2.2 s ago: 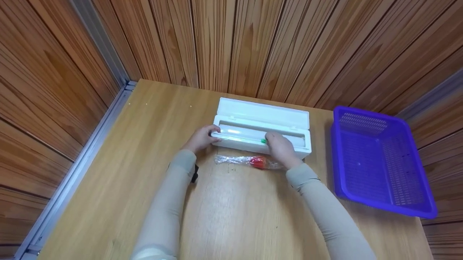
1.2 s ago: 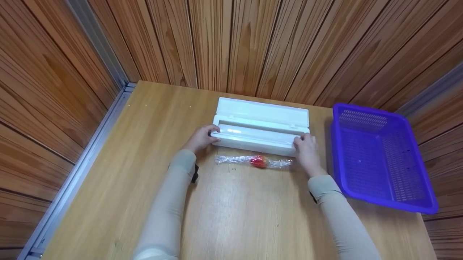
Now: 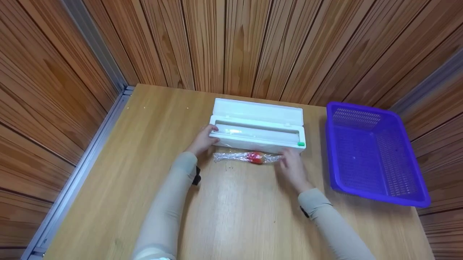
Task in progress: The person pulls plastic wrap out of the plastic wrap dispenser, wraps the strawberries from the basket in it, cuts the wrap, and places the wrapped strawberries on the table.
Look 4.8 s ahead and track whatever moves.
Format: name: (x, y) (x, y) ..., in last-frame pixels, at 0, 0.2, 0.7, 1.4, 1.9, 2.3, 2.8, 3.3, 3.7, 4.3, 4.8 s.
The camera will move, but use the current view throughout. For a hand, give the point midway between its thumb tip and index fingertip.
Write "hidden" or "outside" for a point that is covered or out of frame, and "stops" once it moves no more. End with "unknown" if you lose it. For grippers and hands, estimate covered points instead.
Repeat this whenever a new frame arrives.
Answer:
red strawberry in clear plastic wrap: (255, 157) (255, 158) (253, 156) (251, 193) (251, 189) (249, 190) (248, 189) (251, 184) (249, 182) (257, 174) (260, 170)
left hand: (222, 135) (222, 136) (222, 136) (217, 165) (217, 167) (219, 169) (235, 181) (240, 189) (242, 190) (245, 182) (256, 178)
right hand: (283, 154) (266, 159) (260, 158) (255, 191) (258, 182) (255, 192) (254, 189) (257, 181) (254, 183) (259, 174) (263, 167)

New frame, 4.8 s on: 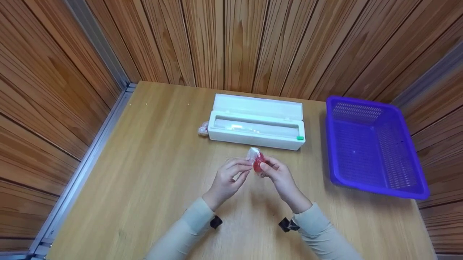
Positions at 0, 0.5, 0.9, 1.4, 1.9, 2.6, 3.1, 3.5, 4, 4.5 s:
red strawberry in clear plastic wrap: (258, 162) (259, 165) (256, 170) (262, 170) (258, 169) (247, 169) (244, 181) (244, 177) (230, 167) (197, 151)
left hand: (255, 170) (260, 175) (254, 171) (254, 176) (244, 169) (246, 167) (242, 170) (239, 168) (229, 163) (197, 147)
right hand: (262, 160) (262, 165) (264, 162) (272, 163) (269, 165) (258, 170) (251, 182) (255, 178) (240, 168) (205, 153)

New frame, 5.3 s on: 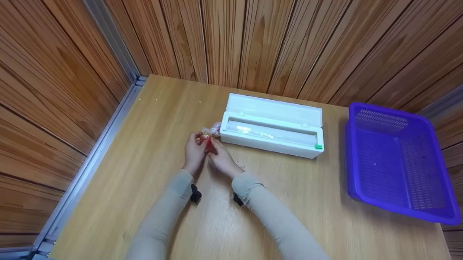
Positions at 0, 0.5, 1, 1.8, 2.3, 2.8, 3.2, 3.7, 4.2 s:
red strawberry in clear plastic wrap: (207, 141) (204, 131) (205, 122) (201, 128) (201, 128) (196, 132) (197, 132) (197, 132) hidden
left hand: (209, 137) (207, 128) (209, 120) (205, 122) (203, 123) (198, 129) (199, 126) (198, 124) unknown
right hand: (213, 146) (211, 139) (211, 133) (207, 132) (208, 132) (207, 138) (208, 139) (210, 142) unknown

